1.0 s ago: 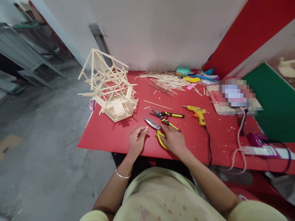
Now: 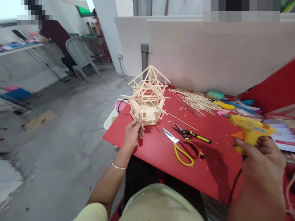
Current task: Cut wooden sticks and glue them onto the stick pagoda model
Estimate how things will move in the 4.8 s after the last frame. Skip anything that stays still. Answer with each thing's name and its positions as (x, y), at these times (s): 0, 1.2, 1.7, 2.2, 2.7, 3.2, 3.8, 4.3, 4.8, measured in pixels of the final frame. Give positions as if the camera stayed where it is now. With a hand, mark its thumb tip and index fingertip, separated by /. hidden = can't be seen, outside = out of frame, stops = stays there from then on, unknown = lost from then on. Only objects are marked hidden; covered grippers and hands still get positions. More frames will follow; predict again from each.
yellow hot glue gun: (249, 130) (177, 111) (170, 108) (158, 101) (152, 104) (153, 104) (152, 104) (153, 101) (154, 101)
short wooden stick piece: (142, 123) (146, 116) (146, 115) (144, 113) (143, 114) (143, 114) (143, 115) (144, 113) (144, 112)
left hand: (143, 121)/(143, 123) (147, 114)/(147, 118) (147, 113)/(147, 119) (144, 116)/(145, 120) (143, 118)/(144, 120) (143, 118)/(144, 121) (143, 117)/(145, 120) stops
right hand: (235, 140)/(247, 137) (174, 123)/(177, 126) (173, 118)/(177, 124) (163, 111)/(168, 103) (162, 111)/(165, 102) (164, 112)/(164, 102) (163, 111)/(163, 102) (164, 110)/(165, 100) (164, 110)/(165, 100)

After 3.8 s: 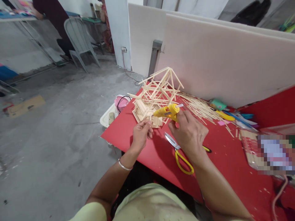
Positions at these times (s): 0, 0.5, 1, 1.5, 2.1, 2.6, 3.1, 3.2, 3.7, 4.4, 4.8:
yellow hot glue gun: (169, 112) (170, 109) (170, 108) (172, 108) (175, 112) (233, 146) (222, 143) (220, 142) (222, 145) stops
right hand: (176, 119)/(177, 109) (176, 117)/(178, 107) (176, 118)/(178, 107) (175, 117)/(180, 107) (177, 120)/(182, 113) (229, 152)/(233, 159) (226, 146)/(225, 150) (222, 142)/(224, 143) (165, 127)/(162, 119) (159, 119)/(154, 113) (158, 120)/(154, 115)

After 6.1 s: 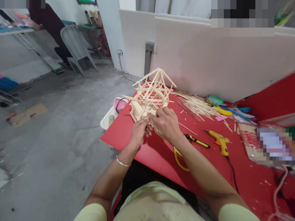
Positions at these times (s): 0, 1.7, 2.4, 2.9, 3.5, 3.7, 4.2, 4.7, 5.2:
scissors with yellow and red handles: (176, 153) (176, 153) (180, 151) (184, 156) stops
yellow hot glue gun: (220, 140) (220, 140) (220, 140) (220, 140) (236, 139) (228, 135) (191, 122) (192, 130) (194, 127)
wooden stick pagoda model: (152, 97) (151, 102) (155, 104) stops
left hand: (150, 119)/(150, 125) (148, 127)/(145, 122) (158, 136)/(151, 127) (156, 137)/(151, 129) (159, 142)/(160, 139) stops
right hand: (153, 120)/(150, 114) (187, 140)/(184, 138) (188, 160)/(186, 150) (203, 148)/(201, 147) (229, 148)/(226, 147) (230, 148)/(226, 147) (193, 132)/(195, 128) (194, 140)/(198, 136) (195, 136)/(198, 131)

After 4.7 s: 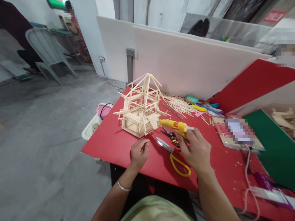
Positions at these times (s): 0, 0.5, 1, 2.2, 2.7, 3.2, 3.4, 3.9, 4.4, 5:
yellow hot glue gun: (177, 126) (178, 124) (186, 124) (183, 125) (178, 126) (185, 125) (181, 127) (175, 122) (170, 134) (216, 146)
right hand: (179, 135)/(182, 131) (179, 131)/(182, 126) (185, 133)/(187, 134) (182, 134)/(182, 137) (177, 134)/(177, 135) (183, 133)/(183, 134) (180, 135)/(181, 135) (173, 130)/(175, 126) (172, 142)/(170, 141) (220, 150)/(213, 154)

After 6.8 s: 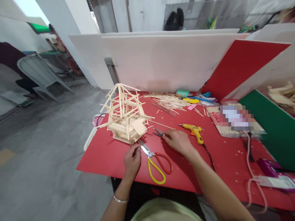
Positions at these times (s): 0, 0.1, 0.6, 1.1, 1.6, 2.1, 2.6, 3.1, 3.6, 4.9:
long wooden stick: (161, 125) (161, 124) (171, 123) (141, 142) (140, 139) (144, 141) (147, 144) stops
left hand: (139, 149)/(141, 146) (138, 148)/(140, 144) (141, 149)/(142, 147) (140, 144)/(143, 144) (140, 140)/(142, 142) (141, 138)/(142, 142) (139, 136)/(138, 139) (138, 136)/(139, 140) (139, 136)/(138, 141) (125, 136)/(118, 124)
right hand: (165, 136)/(164, 134) (167, 128)/(166, 126) (172, 129)/(170, 129) (147, 154)/(146, 162) (147, 151)/(150, 160) (147, 146)/(144, 152) (142, 138)/(140, 147) stops

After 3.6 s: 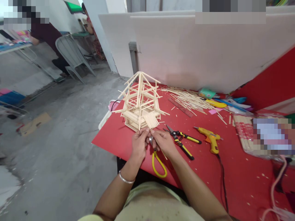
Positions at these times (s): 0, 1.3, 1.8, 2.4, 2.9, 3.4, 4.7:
long wooden stick: (155, 138) (155, 138) (154, 139) (179, 123) (172, 114) (164, 146) (157, 140)
left hand: (150, 129)/(149, 133) (136, 126)/(132, 113) (141, 117)/(140, 117) (142, 115)/(140, 118) (144, 116)/(141, 118) stops
right hand: (153, 130)/(149, 138) (152, 131)/(148, 138) (151, 131)/(147, 138) (177, 127)/(177, 127) (169, 113)/(171, 117) (155, 134)/(152, 140) (151, 130)/(146, 133)

